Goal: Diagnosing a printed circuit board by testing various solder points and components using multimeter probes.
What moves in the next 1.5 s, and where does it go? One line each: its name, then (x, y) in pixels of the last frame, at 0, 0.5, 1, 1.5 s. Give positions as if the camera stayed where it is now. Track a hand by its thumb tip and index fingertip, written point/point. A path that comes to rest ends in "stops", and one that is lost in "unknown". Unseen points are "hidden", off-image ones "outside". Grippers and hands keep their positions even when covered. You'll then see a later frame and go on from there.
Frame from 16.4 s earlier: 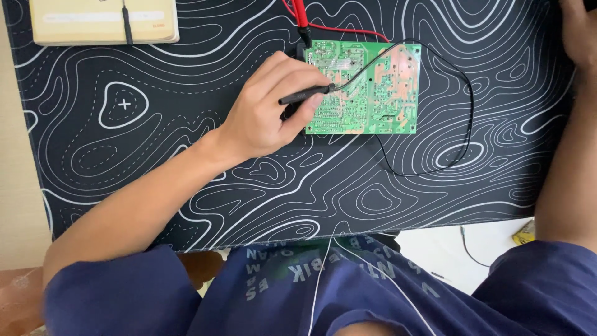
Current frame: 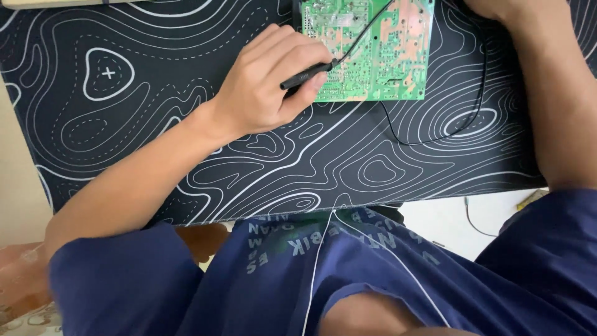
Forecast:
black multimeter probe: (306, 76) (298, 73) (291, 55) (275, 39)
left hand: (325, 73)/(327, 62) (318, 70)/(321, 55) (309, 56)/(312, 39) (294, 38)/(301, 27)

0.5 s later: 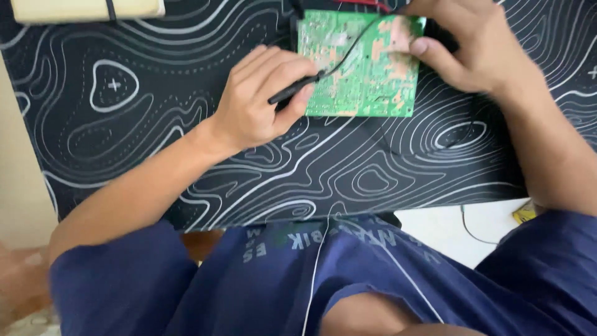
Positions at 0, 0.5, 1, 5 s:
black multimeter probe: (294, 89) (286, 72) (271, 56) (289, 85)
left hand: (313, 86)/(315, 72) (304, 73)/(307, 57) (290, 56)/(297, 45) (314, 83)/(310, 76)

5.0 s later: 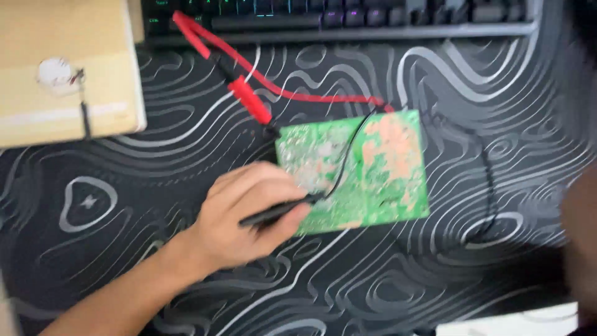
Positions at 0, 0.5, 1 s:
black multimeter probe: (277, 211) (284, 208) (293, 215)
left hand: (307, 208)/(302, 198) (312, 206)/(309, 194) (322, 212)/(312, 199)

